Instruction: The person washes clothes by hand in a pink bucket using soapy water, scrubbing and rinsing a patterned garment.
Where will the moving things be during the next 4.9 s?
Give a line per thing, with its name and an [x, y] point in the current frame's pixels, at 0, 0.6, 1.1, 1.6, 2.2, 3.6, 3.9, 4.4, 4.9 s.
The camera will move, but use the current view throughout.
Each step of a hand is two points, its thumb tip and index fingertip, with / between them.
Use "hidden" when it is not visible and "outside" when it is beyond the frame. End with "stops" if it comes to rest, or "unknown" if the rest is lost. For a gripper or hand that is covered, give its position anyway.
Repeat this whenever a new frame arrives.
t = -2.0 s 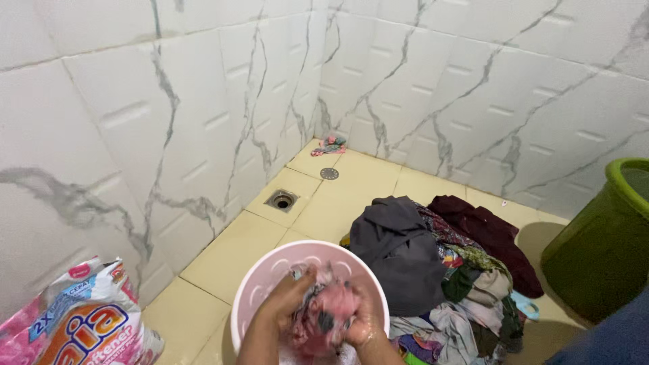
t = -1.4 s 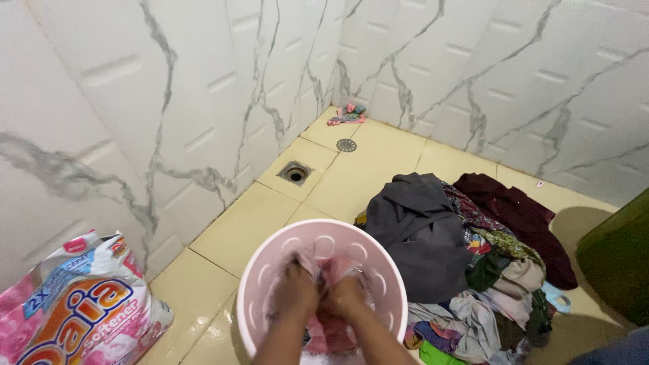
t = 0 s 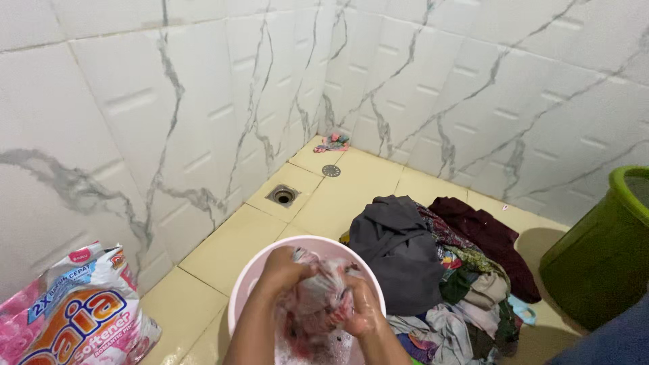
pink patterned garment: [319, 299] [324, 298] [332, 304] [327, 291] [292, 308] [338, 325] [332, 305] [309, 309] [333, 335]
left hand: [313, 270]/[308, 254] [268, 262]/[275, 268] [317, 263]/[320, 280] [299, 250]/[304, 249] [349, 260]/[347, 271] [352, 260]/[349, 268] [348, 260]/[334, 255] [363, 281]/[356, 276] [366, 271]/[349, 273]
right hand: [343, 263]/[330, 271] [369, 278]/[362, 272] [359, 267]/[340, 264] [368, 264]/[355, 266] [348, 264]/[332, 266] [348, 273]/[333, 285] [363, 254]/[346, 261] [357, 263]/[334, 266] [345, 259]/[328, 269]

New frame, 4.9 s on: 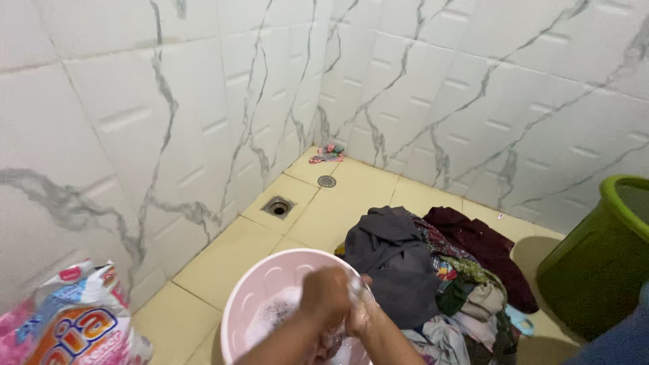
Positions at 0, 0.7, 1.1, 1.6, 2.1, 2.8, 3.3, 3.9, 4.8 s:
pink patterned garment: [331, 343] [297, 315] [297, 311] [318, 307] [327, 302] [278, 267] [305, 327] [310, 329] [303, 295]
left hand: [363, 279]/[347, 280] [357, 269]/[345, 269] [358, 264]/[349, 271] [294, 234]/[303, 242] [304, 242]/[318, 249] [269, 262]/[285, 259] [268, 246]/[285, 243] [278, 239]/[292, 247] [326, 259]/[313, 249]
right hand: [343, 266]/[326, 275] [353, 242]/[340, 244] [359, 227]/[337, 230] [304, 213]/[309, 235] [286, 212]/[301, 226] [265, 277]/[281, 269] [277, 248]/[280, 266] [299, 251]/[302, 257] [332, 236]/[322, 238]

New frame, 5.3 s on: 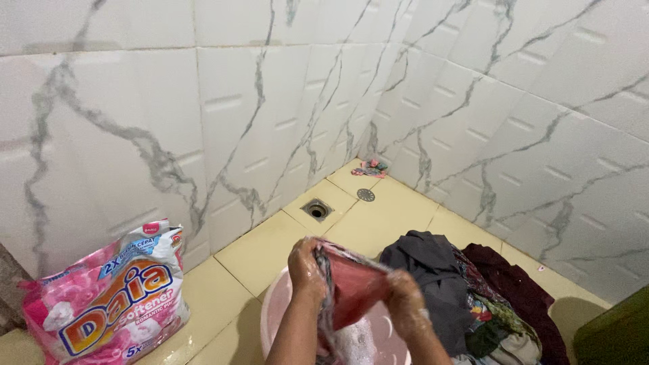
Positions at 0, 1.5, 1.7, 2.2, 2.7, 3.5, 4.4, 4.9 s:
pink patterned garment: [347, 289] [359, 304] [352, 305] [350, 291] [351, 315] [330, 269] [352, 310] [348, 298]
left hand: [312, 239]/[316, 239] [376, 269]/[365, 266] [361, 247]/[355, 242] [345, 242]/[338, 251] [350, 249]/[361, 260] [314, 241]/[331, 249] [363, 257]/[363, 262] [335, 228]/[337, 242]
right hand: [385, 275]/[387, 279] [381, 250]/[377, 259] [358, 312]/[358, 308] [363, 247]/[350, 257] [343, 235]/[349, 248] [330, 285]/[328, 286] [376, 254]/[363, 260] [392, 285]/[380, 281]

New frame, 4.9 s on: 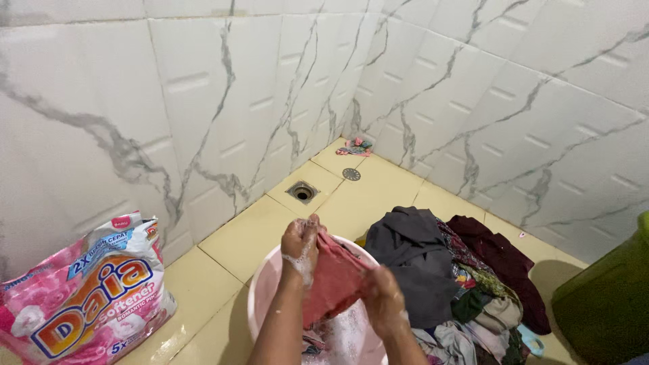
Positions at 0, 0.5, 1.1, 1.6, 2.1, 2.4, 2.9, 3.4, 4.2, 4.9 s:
pink patterned garment: [333, 284] [286, 313] [330, 311] [336, 301] [335, 274] [346, 270] [339, 261] [339, 284] [362, 276] [298, 313]
left hand: [315, 214]/[318, 228] [302, 234]/[316, 245] [316, 230]/[325, 247] [357, 253]/[356, 245] [307, 226]/[304, 230] [337, 235]/[351, 238] [325, 243]/[338, 248] [319, 229]/[315, 228] [361, 254]/[358, 249] [334, 239]/[338, 250]
right hand: [377, 268]/[365, 264] [306, 254]/[319, 260] [339, 250]/[348, 263] [356, 285]/[352, 256] [379, 252]/[367, 253] [350, 225]/[351, 225] [345, 254]/[345, 253] [363, 246]/[356, 250] [386, 243]/[369, 245] [346, 251]/[349, 249]

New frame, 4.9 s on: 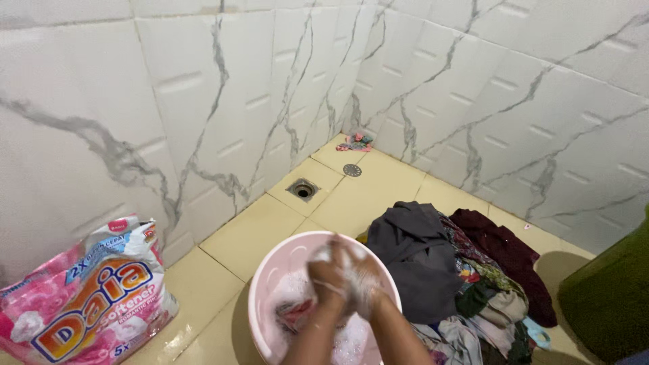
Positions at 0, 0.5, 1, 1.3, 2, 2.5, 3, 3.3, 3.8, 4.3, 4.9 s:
pink patterned garment: [298, 312] [336, 297] [296, 312] [295, 308] [337, 305] [360, 230] [310, 281] [325, 287] [334, 309] [331, 295] [329, 310]
left hand: [333, 237]/[337, 249] [346, 265]/[341, 252] [332, 242]/[337, 241] [353, 241]/[353, 246] [375, 239]/[372, 239] [384, 160]/[378, 159] [364, 260]/[358, 258] [399, 271]/[376, 263] [358, 249]/[344, 240] [411, 291]/[388, 280] [353, 261]/[343, 245]
right hand: [345, 250]/[349, 247] [363, 277]/[367, 275] [361, 236]/[354, 249] [364, 225]/[359, 248] [340, 279]/[362, 249] [336, 280]/[345, 267] [338, 259]/[336, 258] [364, 249]/[353, 252] [387, 252]/[355, 247] [377, 252]/[349, 252] [374, 252]/[345, 255]

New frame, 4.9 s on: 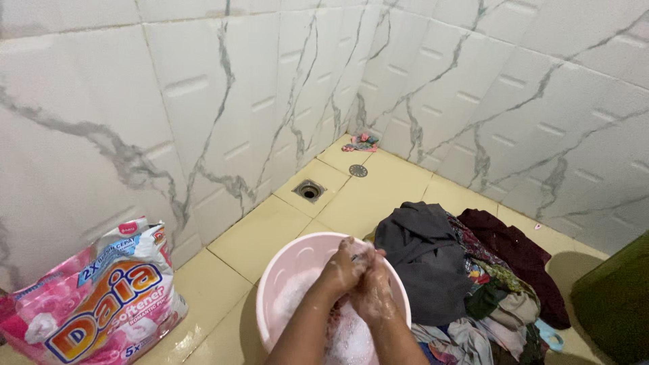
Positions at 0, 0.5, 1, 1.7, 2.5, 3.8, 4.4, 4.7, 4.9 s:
pink patterned garment: [337, 309] [348, 306] [338, 299] [337, 310] [334, 306] [353, 271] [314, 313] [349, 278] [355, 265]
left hand: [360, 260]/[351, 244] [374, 304]/[370, 286] [342, 273]/[331, 278] [370, 259]/[361, 252] [367, 258]/[353, 242] [348, 255]/[344, 257] [395, 286]/[380, 273] [370, 257]/[352, 249] [348, 295]/[340, 284]
right hand: [382, 251]/[352, 254] [386, 265]/[359, 262] [373, 250]/[353, 252] [369, 231]/[342, 234] [382, 242]/[350, 247] [384, 238]/[363, 237] [393, 246]/[369, 255] [390, 232]/[373, 238] [416, 213]/[399, 219]

